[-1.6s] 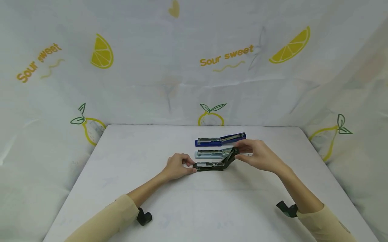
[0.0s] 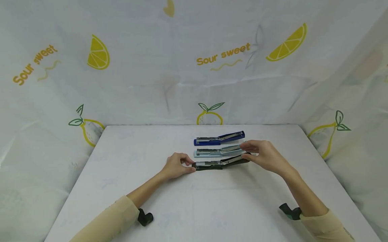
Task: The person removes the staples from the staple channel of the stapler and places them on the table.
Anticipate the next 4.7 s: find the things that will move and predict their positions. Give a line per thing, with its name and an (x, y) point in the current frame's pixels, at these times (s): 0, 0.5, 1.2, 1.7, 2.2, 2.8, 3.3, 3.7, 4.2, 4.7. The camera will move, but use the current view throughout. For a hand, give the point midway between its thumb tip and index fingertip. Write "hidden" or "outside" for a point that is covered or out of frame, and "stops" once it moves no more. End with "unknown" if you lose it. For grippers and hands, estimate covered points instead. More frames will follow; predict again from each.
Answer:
silver strip of staples: (201, 163) (201, 163) (201, 163) (201, 163) (201, 164) (201, 164) (200, 163) (200, 163) (204, 156) (220, 150)
right hand: (245, 154) (228, 161) (212, 165) (212, 166) (211, 168) (211, 166) (210, 166) (208, 166) (212, 159) (228, 150)

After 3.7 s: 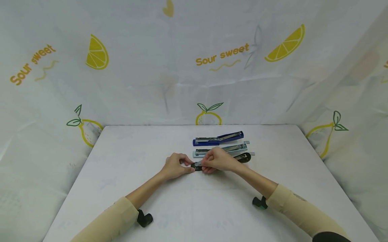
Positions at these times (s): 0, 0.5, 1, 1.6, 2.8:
silver strip of staples: (199, 163) (203, 157) (219, 150) (243, 147) (254, 163)
right hand: (207, 166) (211, 159) (227, 150) (252, 147) (264, 164)

